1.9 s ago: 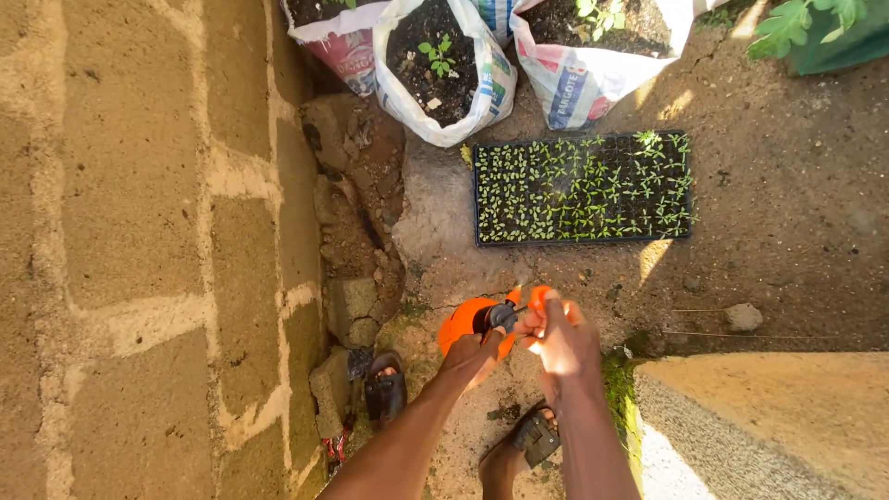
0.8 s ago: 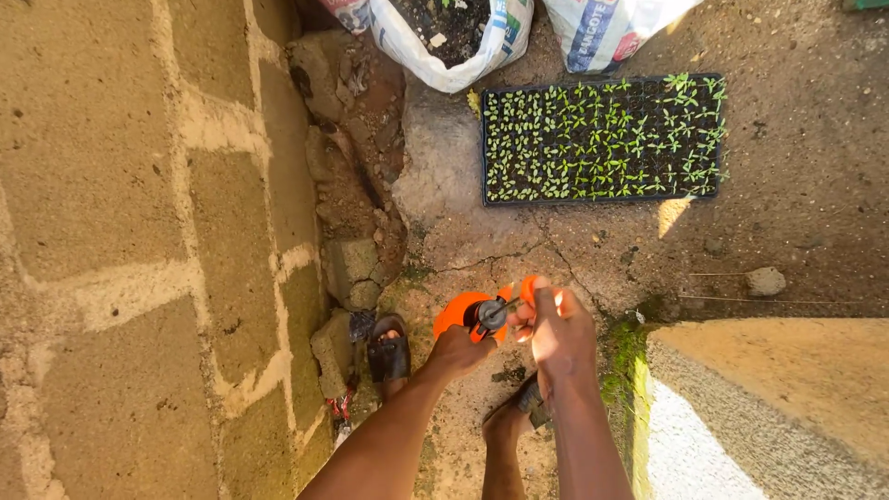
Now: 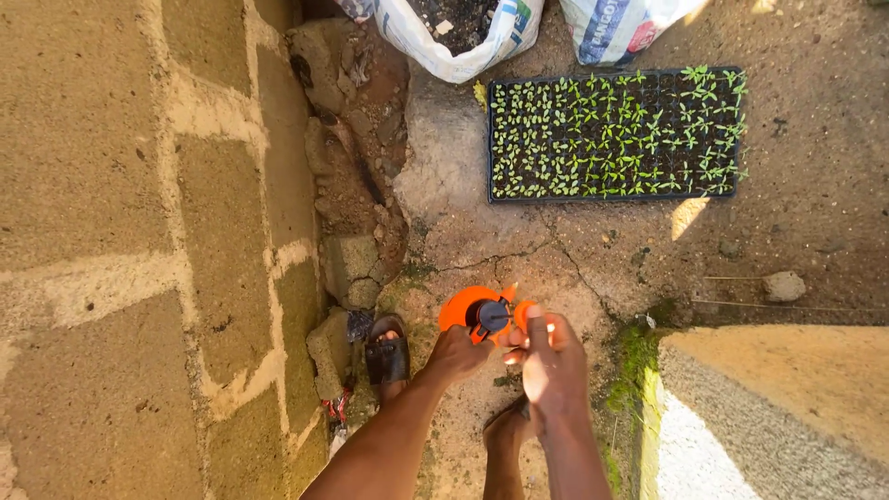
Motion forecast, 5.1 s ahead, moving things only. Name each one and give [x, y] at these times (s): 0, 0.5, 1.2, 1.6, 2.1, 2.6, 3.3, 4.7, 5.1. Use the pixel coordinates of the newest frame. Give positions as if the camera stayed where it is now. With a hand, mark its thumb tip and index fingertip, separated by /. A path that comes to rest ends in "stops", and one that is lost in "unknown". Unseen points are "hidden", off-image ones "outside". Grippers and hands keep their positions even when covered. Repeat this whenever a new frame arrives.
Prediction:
orange pump spray bottle: [481, 314] [494, 304] [528, 340] [568, 288] [519, 264] [455, 180] [437, 129] [436, 146] [441, 132]
left hand: [490, 346]/[470, 352] [504, 339]/[486, 342] [531, 377]/[512, 371] [573, 335]/[548, 339] [534, 309]/[509, 315] [484, 223]/[467, 225] [471, 188]/[459, 196] [468, 202]/[456, 199] [475, 192]/[458, 201]
right hand: [532, 311]/[515, 320] [542, 307]/[525, 314] [662, 371]/[635, 364] [684, 304]/[650, 304] [566, 248]/[546, 268] [494, 117]/[474, 140] [471, 57]/[450, 89] [464, 81]/[445, 109] [471, 63]/[452, 96]

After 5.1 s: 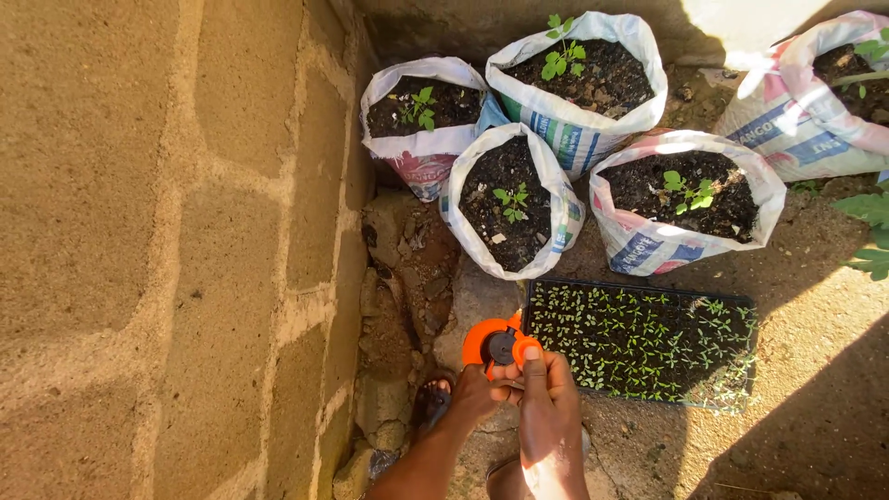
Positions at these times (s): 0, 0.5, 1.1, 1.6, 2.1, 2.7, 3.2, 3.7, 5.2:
orange pump spray bottle: [493, 346] [485, 349] [491, 339] [490, 341] [491, 337] [493, 352] [490, 355] [500, 346] [515, 361]
left hand: [513, 379]/[495, 378] [501, 369]/[502, 358] [512, 356]/[507, 348] [510, 369]/[504, 367] [513, 371]/[496, 364] [509, 382]/[493, 383] [507, 387]/[482, 379] [513, 389]/[490, 374] [532, 391]/[514, 393]
right hand: [535, 349]/[515, 362] [525, 339]/[503, 351] [532, 333]/[512, 341] [537, 344]/[514, 354] [534, 337]/[512, 345] [545, 365]/[522, 375] [536, 351]/[514, 362] [546, 359]/[524, 372] [592, 378]/[564, 383]

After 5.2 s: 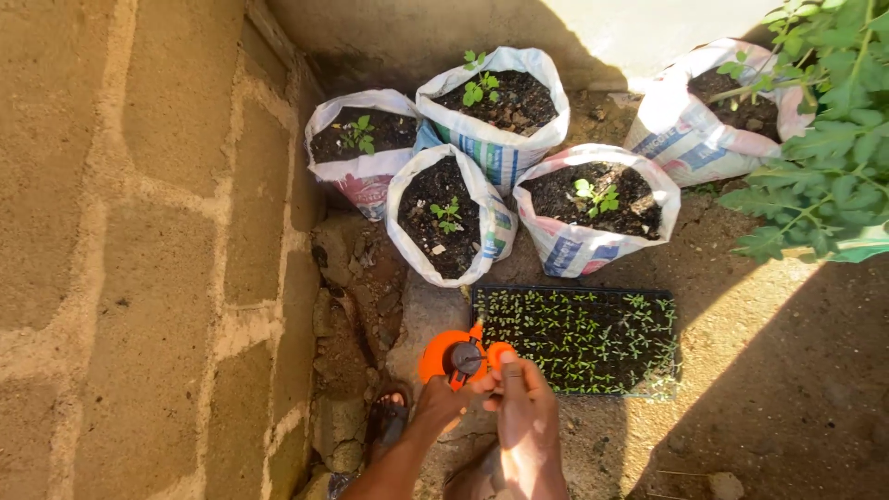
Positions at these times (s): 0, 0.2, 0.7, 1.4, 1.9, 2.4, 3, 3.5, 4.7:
orange pump spray bottle: [454, 358] [490, 349] [534, 322] [523, 318] [520, 319] [530, 328] [539, 333] [537, 332] [540, 341]
left hand: [478, 389]/[464, 394] [502, 383]/[491, 386] [546, 356]/[532, 348] [528, 362]/[511, 364] [527, 361]/[509, 362] [534, 373]/[523, 374] [544, 375]/[524, 372] [539, 375]/[526, 375] [547, 381]/[525, 386]
right hand: [508, 359]/[488, 368] [551, 348]/[530, 356] [587, 307]/[564, 326] [584, 315]/[560, 326] [601, 318]/[572, 330] [610, 328]/[582, 335] [617, 336]/[584, 348] [607, 334]/[576, 351] [621, 342]/[588, 361]

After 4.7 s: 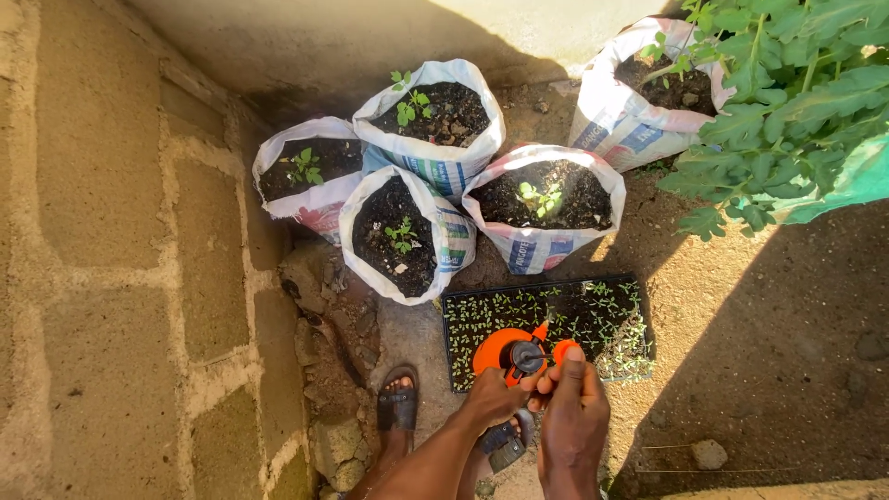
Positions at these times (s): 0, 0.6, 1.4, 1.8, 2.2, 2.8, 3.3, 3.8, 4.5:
right hand: [576, 354]/[548, 376] [573, 361]/[547, 379] [560, 353]/[535, 371] [580, 369]/[553, 387] [568, 363]/[541, 382] [574, 358]/[545, 378] [558, 356]/[532, 373] [565, 362]/[538, 381] [560, 368]/[535, 389]

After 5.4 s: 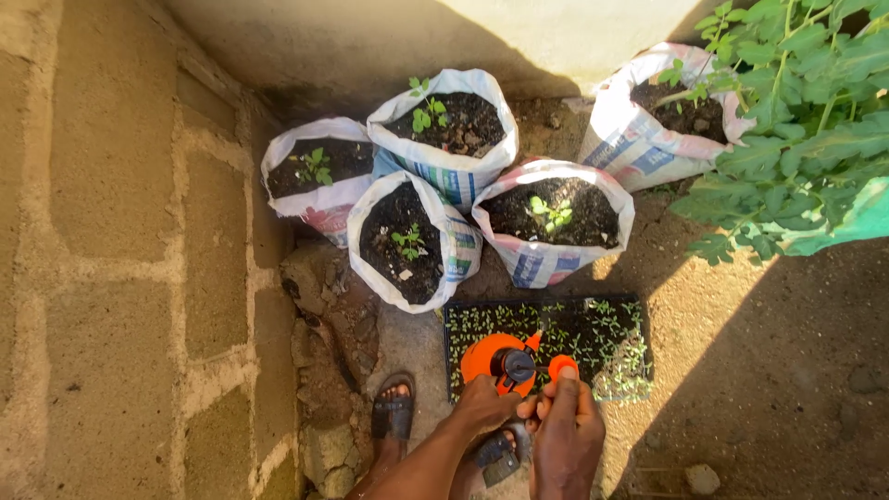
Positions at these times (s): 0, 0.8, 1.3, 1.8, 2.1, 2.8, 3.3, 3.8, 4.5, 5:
orange pump spray bottle: [500, 361] [503, 360] [512, 355] [499, 357] [473, 336] [443, 306] [441, 310] [435, 313] stops
left hand: [515, 400]/[499, 400] [521, 399]/[506, 399] [527, 397]/[514, 396] [514, 394]/[492, 395] [498, 368]/[473, 378] [475, 322]/[468, 305] [474, 329]/[475, 321] [473, 326]/[470, 319] [451, 335]/[463, 342] [476, 332]/[449, 341]
right hand: [570, 375]/[544, 394] [567, 373]/[541, 389] [584, 372]/[559, 387] [542, 363]/[520, 389] [510, 334]/[490, 362] [467, 292]/[448, 319] [457, 283]/[442, 312] [462, 291]/[443, 321] [441, 299]/[424, 315] [431, 297]/[441, 244]

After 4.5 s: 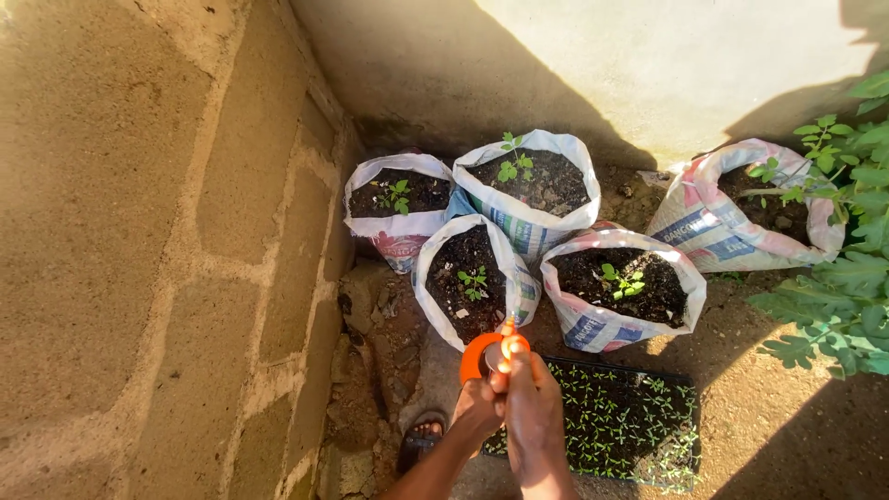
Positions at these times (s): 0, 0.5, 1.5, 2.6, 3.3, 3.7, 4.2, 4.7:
orange pump spray bottle: [489, 358] [488, 360] [476, 364] [477, 359] [479, 358] [479, 371] [482, 359] [474, 379]
left hand: [495, 379]/[503, 387] [524, 383]/[490, 382] [514, 378]/[490, 375] [514, 377]/[474, 379] [514, 385]/[480, 389] [518, 387]/[477, 378] [521, 386]/[470, 386] [501, 408]/[484, 406]
right hand: [520, 354]/[498, 365] [516, 352]/[534, 302] [508, 370]/[507, 317] [503, 367]/[507, 329] [510, 373]/[524, 337] [505, 366]/[515, 328] [504, 365]/[518, 351] [507, 374]/[515, 363]

